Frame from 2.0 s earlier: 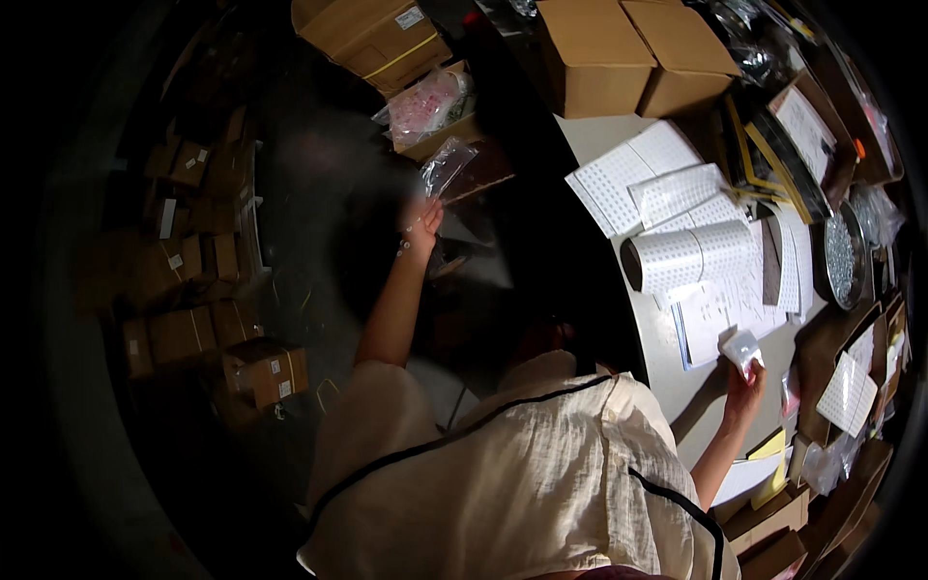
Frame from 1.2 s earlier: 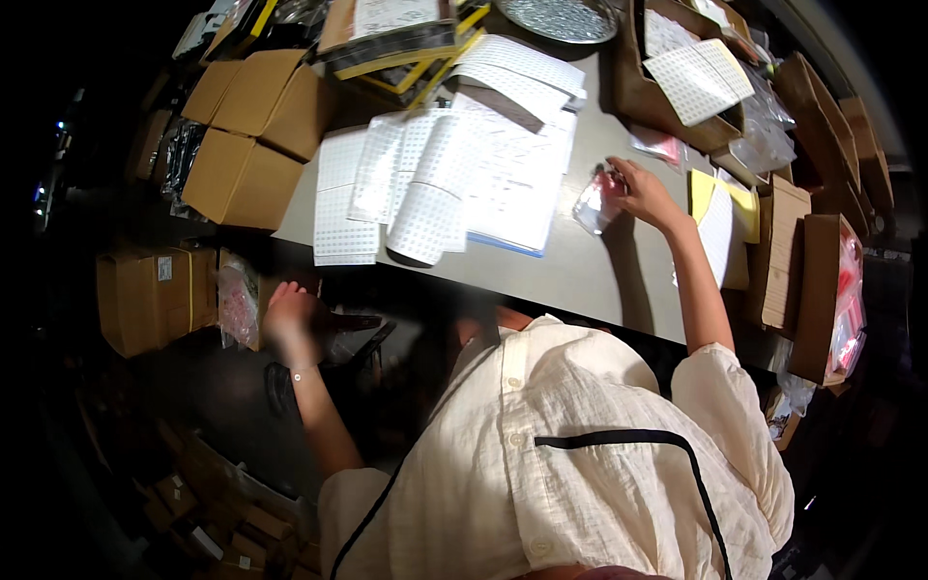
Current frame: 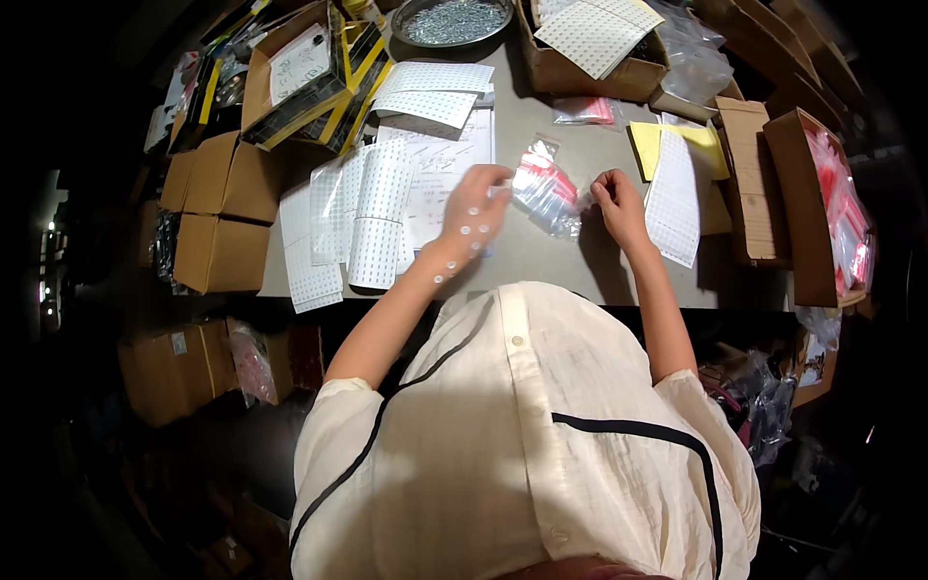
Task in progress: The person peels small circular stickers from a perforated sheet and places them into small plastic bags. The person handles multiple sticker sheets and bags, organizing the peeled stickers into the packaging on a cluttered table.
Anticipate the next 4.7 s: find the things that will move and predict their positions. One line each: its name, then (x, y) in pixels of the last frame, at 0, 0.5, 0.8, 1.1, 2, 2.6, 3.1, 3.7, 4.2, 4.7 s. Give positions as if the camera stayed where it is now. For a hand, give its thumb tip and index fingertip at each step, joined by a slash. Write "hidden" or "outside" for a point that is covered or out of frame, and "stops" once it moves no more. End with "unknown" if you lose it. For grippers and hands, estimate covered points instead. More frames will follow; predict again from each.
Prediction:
small clear zip bags: (584, 200) (575, 208) (559, 215) (559, 210) (551, 213) (539, 214) (555, 214) (557, 199) (519, 203) (412, 304)
left hand: (516, 196)/(518, 176) (572, 206)/(574, 190) (552, 206)/(542, 198) (551, 202)/(555, 192) (545, 206)/(539, 207) (528, 204)/(530, 209) (530, 195)/(518, 185) (524, 192)/(519, 192) (502, 217)/(492, 204) (404, 326)/(409, 314)
right hand: (590, 190)/(595, 189) (582, 202)/(584, 186) (575, 198)/(579, 195) (574, 192)/(578, 193) (546, 188)/(549, 190) (544, 188)/(543, 197) (555, 175)/(552, 187) (578, 175)/(571, 179) (526, 194)/(518, 173) (416, 281)/(414, 286)

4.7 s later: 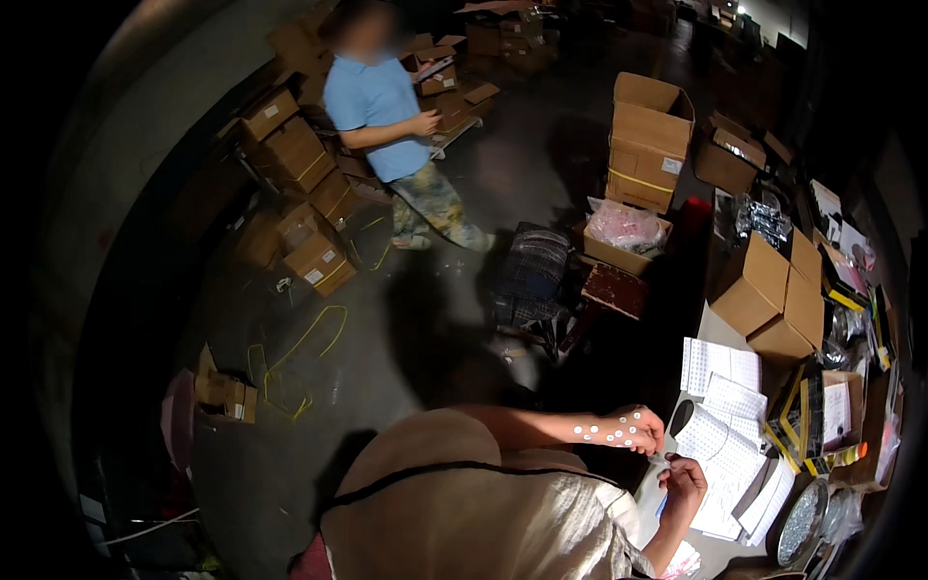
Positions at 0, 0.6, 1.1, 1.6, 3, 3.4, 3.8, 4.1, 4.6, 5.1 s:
small clear zip bags: (664, 458) (628, 435) (638, 433) (636, 440) (686, 481) (694, 547) (666, 577) outside stops
glossy flat sticker sheet: (735, 399) (735, 399) (735, 399) (735, 399) (735, 399) (735, 399) (735, 399) (741, 417) (731, 401) (734, 402)
left hand: (653, 445)/(657, 450) (619, 436)/(622, 434) (627, 436)/(624, 437) (622, 443)/(617, 447) (655, 451)/(647, 452) (706, 442)/(702, 445) (773, 473)/(779, 474) (741, 427)/(753, 411) (696, 450)/(728, 424) (719, 412)/(740, 383)
right hand: (678, 469)/(676, 466) (644, 454)/(639, 445) (645, 442)/(659, 430) (649, 445)/(658, 439) (699, 480)/(700, 478) (689, 557)/(695, 554) outside outside (667, 527)/(682, 521) (663, 540)/(677, 536)

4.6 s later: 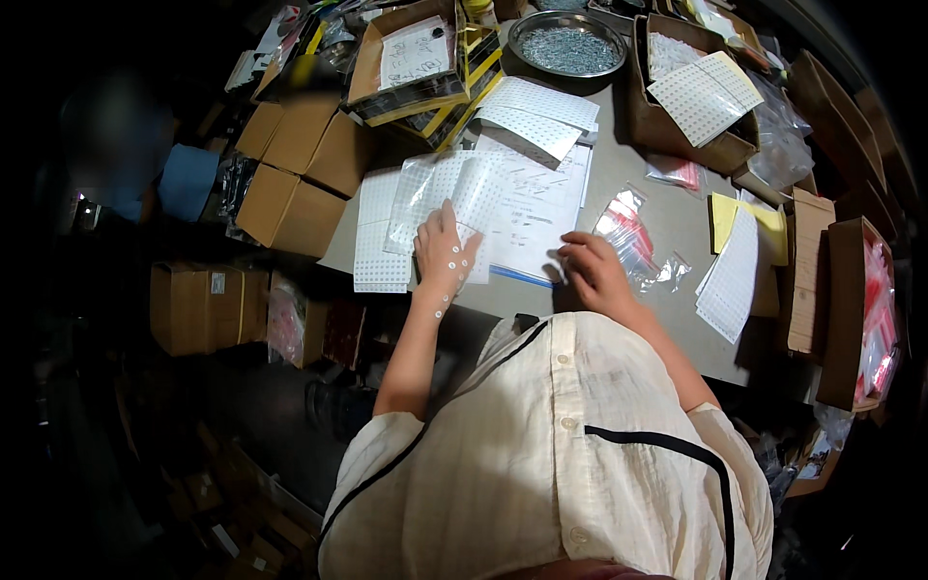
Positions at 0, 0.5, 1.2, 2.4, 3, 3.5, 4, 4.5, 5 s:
glossy flat sticker sheet: (422, 196) (425, 189) (422, 207) (525, 255) (528, 253) (517, 225) (382, 204) (388, 220) (388, 220)
rolled sticker sheets with rubber band: (473, 203) (473, 203) (473, 203) (473, 203) (473, 203) (473, 203) (473, 203) (473, 203) (479, 228)
left hand: (479, 240)/(444, 203) (432, 220)/(396, 197) (398, 220)/(398, 204) (517, 223)/(519, 215) (516, 218)/(533, 221) (480, 203)/(485, 193) (358, 242)/(357, 235) (455, 230)/(435, 213) (508, 220)/(475, 194)
right hand: (575, 269)/(565, 253) (593, 266)/(587, 249) (595, 271)/(587, 262) (541, 290)/(539, 224) (542, 273)/(549, 216) (558, 253)/(559, 218) (552, 255)/(548, 235) (546, 268)/(542, 247) (564, 256)/(564, 227)

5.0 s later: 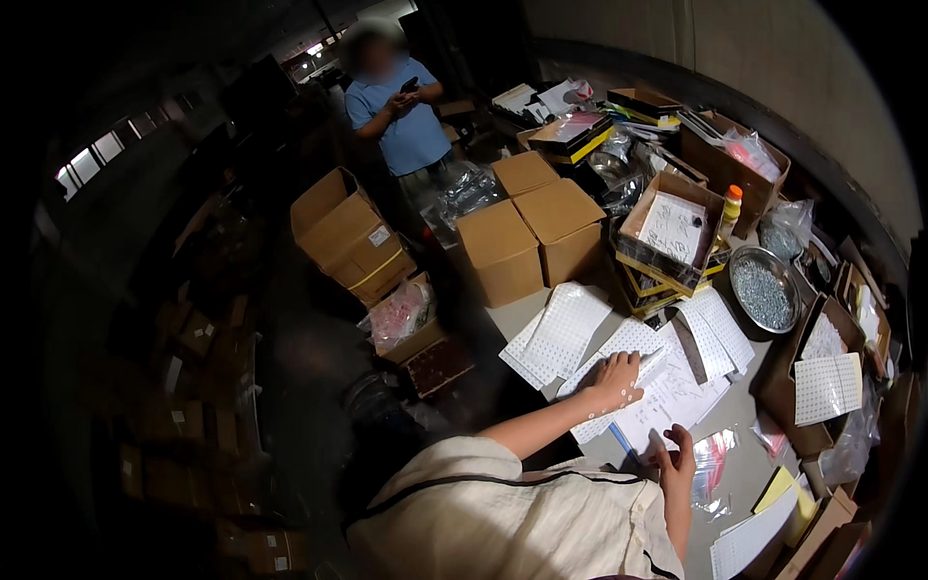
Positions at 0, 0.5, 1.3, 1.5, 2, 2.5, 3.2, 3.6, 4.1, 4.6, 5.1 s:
small clear zip bags: (716, 507) (716, 507) (716, 507) (716, 507) (716, 507) (716, 507) (716, 507) (716, 507) (712, 502) (720, 506) (738, 511)
rolled sticker sheets with rubber band: (621, 386) (637, 422) (690, 461) (722, 480) (742, 489) (748, 496) (737, 496) (723, 483) (729, 473) (725, 481) (721, 489)
left hand: (639, 394)/(632, 358) (663, 424)/(666, 376) (684, 427)/(696, 411) (690, 437)/(700, 414) (706, 452)/(717, 438) (702, 453)/(706, 446) (693, 456)/(702, 450) (701, 433)/(702, 427) (713, 427)/(714, 420) (710, 444)/(714, 435) (711, 456)/(718, 443)
right hand: (658, 448)/(673, 427) (678, 415)/(693, 390) (702, 438)/(724, 416) (712, 446)/(738, 430) (721, 454)/(743, 445) (719, 454)/(736, 449) (715, 463)/(730, 461) (739, 495)/(745, 494) (716, 511)/(720, 510) (728, 509)/(737, 508) (712, 480)/(732, 465)

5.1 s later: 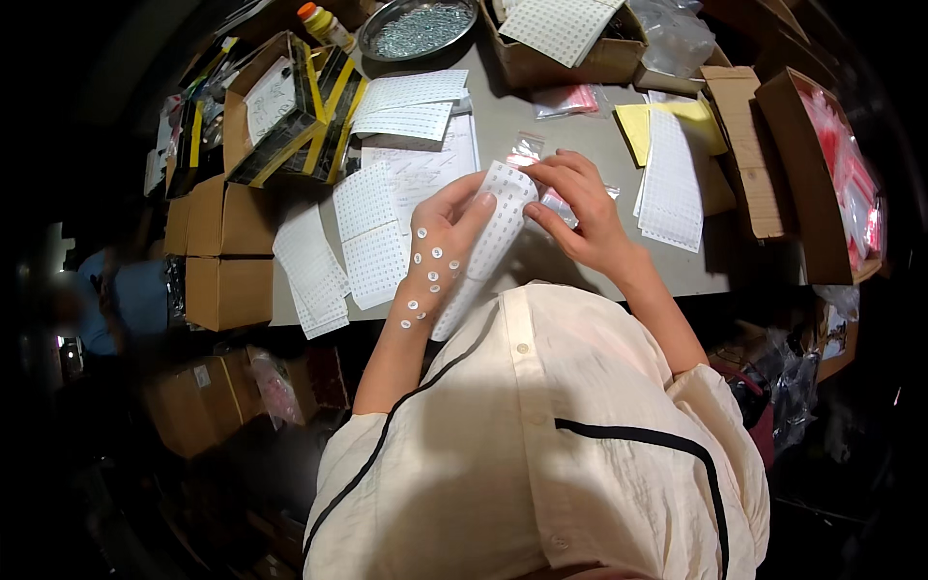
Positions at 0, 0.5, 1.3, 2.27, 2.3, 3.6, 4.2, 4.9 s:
small clear zip bags: (610, 193) (610, 193) (610, 193) (590, 210) (589, 210) (600, 202) (600, 202) (589, 206)
rolled sticker sheets with rubber band: (484, 249) (486, 236) (457, 276) (458, 278) (460, 279) (485, 273) (483, 279) (440, 278)
left hand: (497, 198)/(497, 176) (470, 219)/(472, 187) (475, 212)/(476, 213) (457, 213)/(464, 211) (461, 215)/(468, 213) (490, 232)/(492, 226) (492, 226)/(503, 212) (433, 230)/(442, 220)
right hand: (536, 208)/(533, 175) (513, 204)/(510, 185) (488, 200)/(491, 183) (591, 212)/(595, 213) (591, 217)/(595, 219) (512, 220)/(515, 208) (525, 220)/(524, 205) (597, 223)/(601, 221)

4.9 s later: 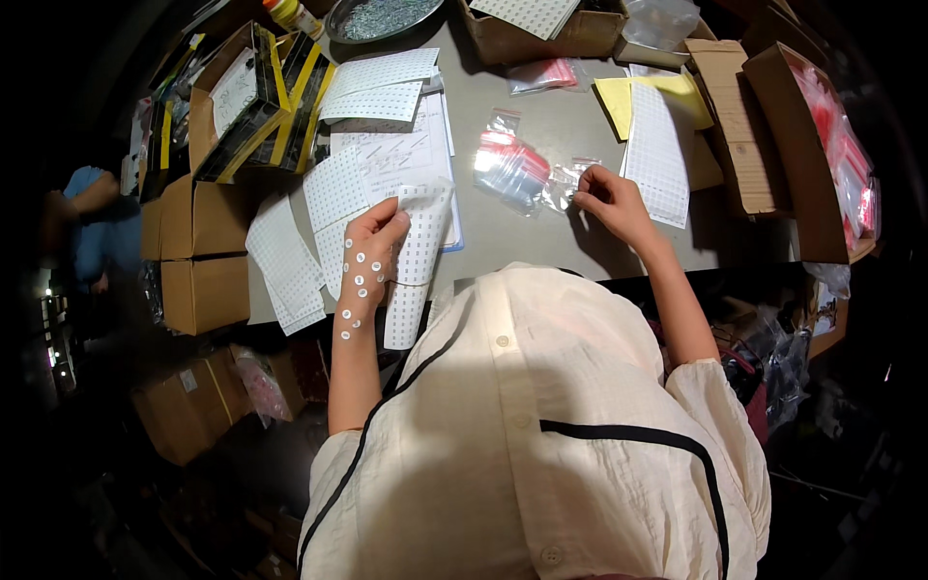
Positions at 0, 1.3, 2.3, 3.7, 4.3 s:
small clear zip bags: (570, 183) (575, 164) hidden hidden (573, 167)
rolled sticker sheets with rubber band: (415, 264) (400, 260) (392, 255) (395, 262) (379, 270)
left hand: (405, 214)/(414, 203) (386, 206)/(397, 199) (375, 206)/(383, 205) (368, 214)/(376, 208) (351, 220)/(359, 211)
right hand: (578, 200)/(583, 198) (580, 146)/(581, 150) (590, 147)/(583, 145) (592, 147)/(582, 143) (601, 137)/(602, 145)

